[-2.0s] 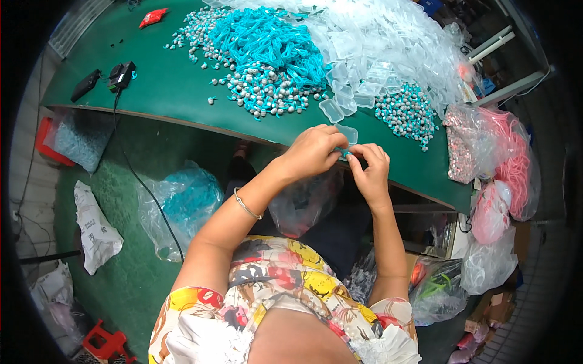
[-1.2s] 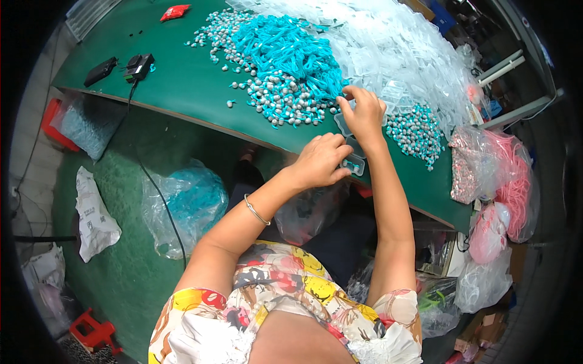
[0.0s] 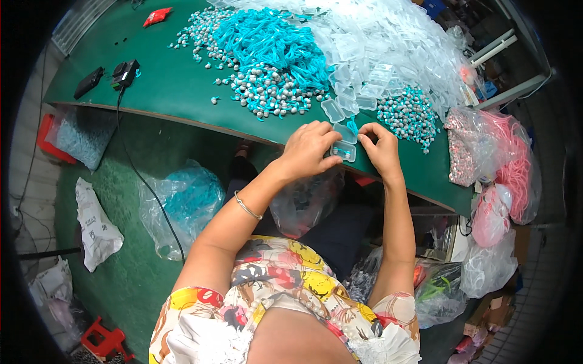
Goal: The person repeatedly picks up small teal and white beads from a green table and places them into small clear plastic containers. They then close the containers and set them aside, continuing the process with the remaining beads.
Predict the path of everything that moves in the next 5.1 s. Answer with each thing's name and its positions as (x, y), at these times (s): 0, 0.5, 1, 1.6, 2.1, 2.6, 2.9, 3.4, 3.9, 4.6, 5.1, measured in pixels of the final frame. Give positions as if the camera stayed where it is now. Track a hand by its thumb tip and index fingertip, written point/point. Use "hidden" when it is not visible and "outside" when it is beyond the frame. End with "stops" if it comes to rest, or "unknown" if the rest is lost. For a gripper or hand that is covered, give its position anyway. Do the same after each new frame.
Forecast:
clear hinged plastic case: (344, 144) (345, 143) (343, 142) (347, 144) (344, 149) (344, 150) (345, 150) (343, 150) (340, 151) (331, 163) hidden
clear hinged plastic case: (332, 111) (332, 111) (332, 111) (332, 111) (332, 111) (332, 111) (332, 111) (332, 111) (332, 111) (332, 111) (342, 119)
teal cord bundle: (353, 126) (351, 137) (341, 146) (345, 148) (343, 148) (345, 148) (346, 148) (344, 149) (341, 148) (333, 163) hidden
left hand: (338, 160)/(339, 139) (338, 161)/(339, 139) (338, 161)/(338, 138) (338, 161)/(340, 138) (336, 157)/(334, 137) (331, 144)/(328, 141) (337, 149)/(333, 146) (328, 164)/(336, 148) (320, 162)/(333, 146) (326, 166)/(321, 156) (330, 191)/(331, 183)
right hand: (360, 137)/(361, 132) (360, 144)/(362, 139) (352, 150)/(353, 145) (353, 138)/(356, 128) (358, 150)/(361, 144) (356, 153)/(359, 147) (354, 155)/(358, 149) (350, 162)/(354, 154) (345, 164)/(349, 156) (336, 150)/(334, 144) (347, 132)/(348, 126)

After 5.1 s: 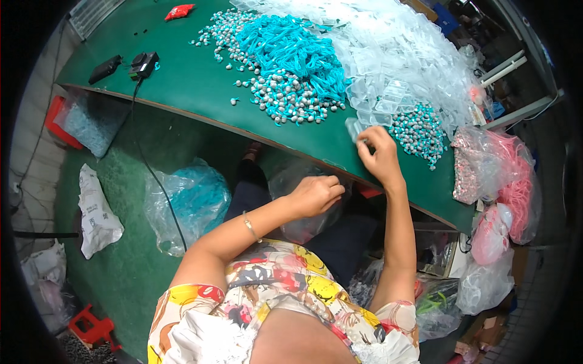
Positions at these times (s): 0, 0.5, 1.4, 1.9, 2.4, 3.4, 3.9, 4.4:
clear hinged plastic case: (356, 131) (356, 149) (358, 149) (356, 144) (354, 146) (357, 152) stops
teal and white bead: hidden hidden (385, 146) (355, 155) (354, 158) (356, 157) (357, 156) hidden
left hand: (339, 200)/(340, 193) (316, 120)/(318, 119) (347, 154)/(349, 149) (345, 157)/(345, 149) (346, 159)/(347, 147) stops
right hand: (359, 144)/(361, 138) (363, 161)/(368, 156) (386, 147)/(389, 142) (356, 156)/(361, 152) (354, 117)/(355, 112) (336, 103)/(338, 93) (344, 103)/(344, 96) (336, 109)/(337, 103)

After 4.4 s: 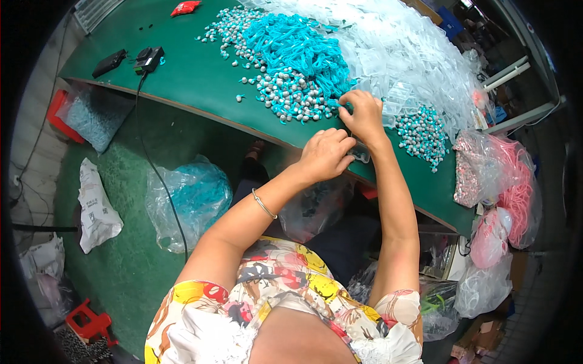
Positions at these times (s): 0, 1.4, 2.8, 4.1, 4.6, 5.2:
clear hinged plastic case: (363, 114) (363, 114) (363, 114) (360, 144) (362, 150) (362, 150)
teal cord bundle: (346, 106) (359, 153) (362, 157) hidden hidden hidden
teal and white bead: hidden hidden (386, 149) (386, 149) (370, 145) hidden
left hand: (350, 158)/(352, 145) (350, 155)/(357, 144) (355, 158)/(352, 150) (355, 153)/(355, 149) (369, 146)/(369, 140) (347, 144)/(351, 138)
right hand: (340, 109)/(340, 104) (368, 153)/(364, 145) (360, 161)/(363, 154) (391, 152)/(393, 145) (373, 148)/(375, 141) (393, 138)/(393, 133)

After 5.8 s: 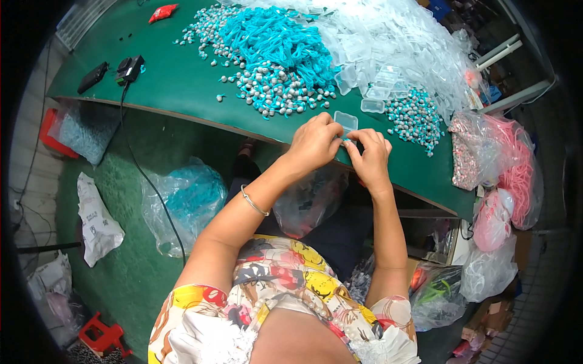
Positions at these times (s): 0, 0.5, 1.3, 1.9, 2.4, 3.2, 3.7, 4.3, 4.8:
clear hinged plastic case: (344, 128) (343, 132) (343, 134) (343, 134) (343, 138) (344, 141) (348, 150) (345, 190) hidden
clear hinged plastic case: (374, 100) (374, 100) (374, 100) (374, 100) (374, 100) (374, 100) (374, 100) (373, 99) (356, 143)
teal cord bundle: hidden hidden (346, 87) (359, 114) (355, 131) (344, 146) (349, 149) (346, 189) hidden
left hand: (338, 140)/(338, 133) (342, 151)/(343, 130) (341, 153)/(340, 132) (339, 151)/(339, 131) (336, 156)/(339, 134) (335, 157)/(340, 133) (340, 152)/(339, 143) (342, 193)/(335, 183) (327, 103)/(328, 102)
right hand: (348, 143)/(350, 137) (356, 140)/(353, 134) (344, 90)/(346, 83) (363, 123)/(367, 119) (362, 139)/(364, 129) (353, 136)/(356, 128) (346, 156)/(351, 141) (375, 113)/(377, 107) (361, 161)/(363, 156)

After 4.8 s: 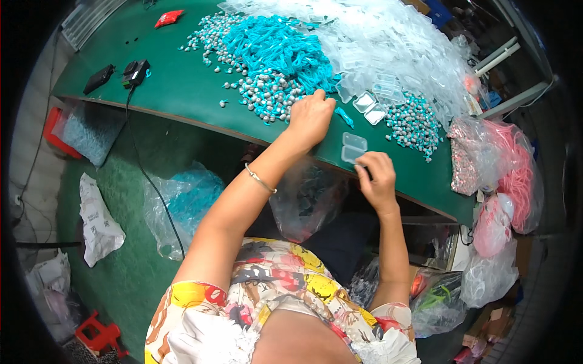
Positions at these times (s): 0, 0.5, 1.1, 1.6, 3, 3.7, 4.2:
teal cord bundle: (344, 116) (344, 116) (344, 116) (344, 116) (349, 152) (352, 156) (349, 159)
left hand: (325, 110)/(327, 109) (321, 127)/(316, 124) (344, 158)/(342, 152) (340, 166)/(341, 146) (341, 167)/(341, 147) (339, 168)/(346, 151) (341, 168)/(347, 152)
right hand: (358, 166)/(360, 161) (385, 136)/(389, 133) (353, 163)/(352, 158) (353, 128)/(355, 119) (367, 156)/(364, 149) (361, 160)/(361, 152) (353, 176)/(354, 159)

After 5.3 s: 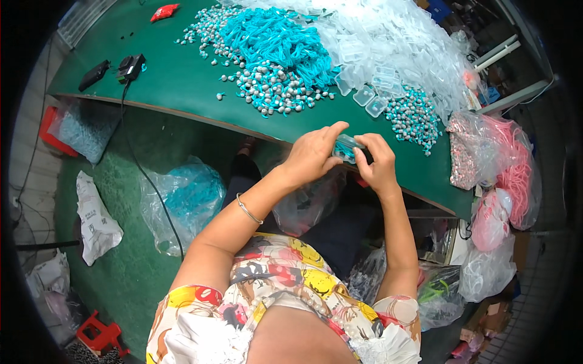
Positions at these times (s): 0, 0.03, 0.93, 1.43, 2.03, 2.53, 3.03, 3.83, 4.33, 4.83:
clear hinged plastic case: (347, 148) (348, 149) (344, 186) hidden hidden hidden hidden hidden hidden hidden
clear hinged plastic case: (376, 106) (376, 106) (376, 106) (346, 133) (348, 135) (346, 132) (334, 131) stops
teal cord bundle: (344, 148) (345, 150) (345, 186) hidden hidden hidden hidden hidden hidden hidden
teal cord bundle: hidden hidden hidden hidden hidden hidden hidden (337, 125) (326, 138) (330, 138)
teal and white bead: hidden hidden hidden (372, 113) (370, 127) (350, 143) (334, 142) (329, 142) hidden hidden
left hand: (342, 159)/(347, 134) (341, 159)/(346, 133) (340, 190)/(334, 181) (330, 104)/(331, 99) (345, 111)/(345, 107) (343, 143)/(341, 139) (330, 150)/(329, 132) (326, 151)/(324, 130) stops
right hand: (356, 148)/(358, 137) (356, 150)/(358, 138) (379, 118)/(378, 108) (355, 139)/(356, 132) (371, 128)/(371, 122) (351, 143)/(353, 140) (346, 113)/(345, 108) (348, 131)/(346, 124) (341, 138)/(336, 134) (343, 147)/(342, 136)

